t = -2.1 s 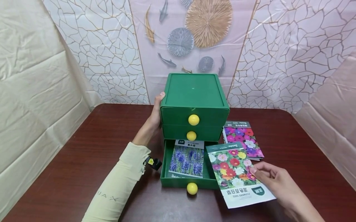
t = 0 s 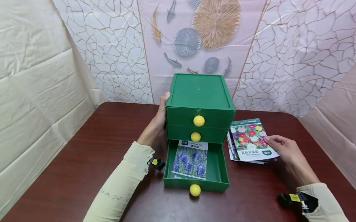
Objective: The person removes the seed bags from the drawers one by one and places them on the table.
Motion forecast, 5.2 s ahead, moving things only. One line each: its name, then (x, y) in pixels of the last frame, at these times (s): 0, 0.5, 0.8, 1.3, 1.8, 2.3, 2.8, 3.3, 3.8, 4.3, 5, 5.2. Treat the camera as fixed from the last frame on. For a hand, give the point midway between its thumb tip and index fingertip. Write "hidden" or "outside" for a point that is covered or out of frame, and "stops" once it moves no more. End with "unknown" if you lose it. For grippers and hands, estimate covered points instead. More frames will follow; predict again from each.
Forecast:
seed packet with multicolored flowers: (252, 139) (250, 138) (249, 140) (248, 140) (244, 142) stops
right hand: (266, 139) (263, 136) (264, 138) (264, 140) (265, 140) (265, 137) (260, 137) (246, 147) (229, 154) (208, 166) (203, 167) (201, 168)

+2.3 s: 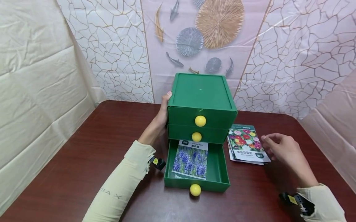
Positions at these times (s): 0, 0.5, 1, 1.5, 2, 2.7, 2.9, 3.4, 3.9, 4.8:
right hand: (265, 138) (261, 138) (247, 147) (230, 154) (209, 166) (204, 167) (201, 168) (203, 168) (203, 164) (203, 154)

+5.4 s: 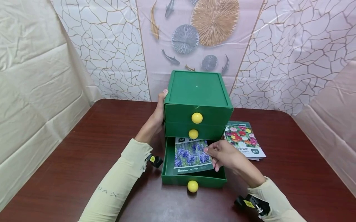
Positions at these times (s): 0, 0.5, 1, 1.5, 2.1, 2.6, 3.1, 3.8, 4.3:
seed packet with purple lavender: (192, 154) (197, 155) (198, 156) (200, 155) (205, 166) (215, 175) (228, 175) (251, 166) (256, 156)
right hand: (207, 151) (211, 150) (212, 150) (213, 151) (219, 160) (230, 168) (245, 166) (264, 162) (271, 153)

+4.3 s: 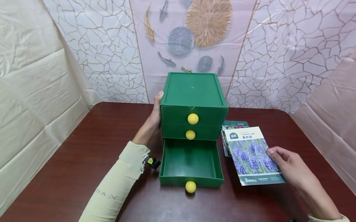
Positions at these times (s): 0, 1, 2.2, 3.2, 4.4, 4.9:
seed packet with purple lavender: (254, 155) (248, 140) (244, 138) (240, 138) stops
right hand: (269, 152) (263, 135) (257, 138) (256, 131) (206, 159) (195, 181)

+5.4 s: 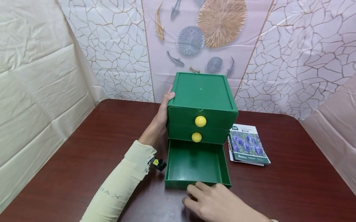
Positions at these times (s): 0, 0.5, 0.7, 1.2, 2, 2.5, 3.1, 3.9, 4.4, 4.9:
green drawer with yellow knob: (197, 170) (197, 171) (197, 171) (197, 170) (196, 165) (197, 162) (196, 156) (196, 150) (195, 147) (195, 147)
right hand: (192, 206) (191, 207) (192, 203) (196, 201) (196, 188) (196, 180) (197, 168) (198, 156) (197, 152) (198, 152)

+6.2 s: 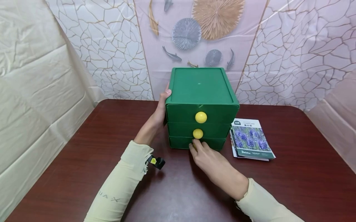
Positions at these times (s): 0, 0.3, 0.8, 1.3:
right hand: (199, 148) (194, 155) (211, 143) (238, 124)

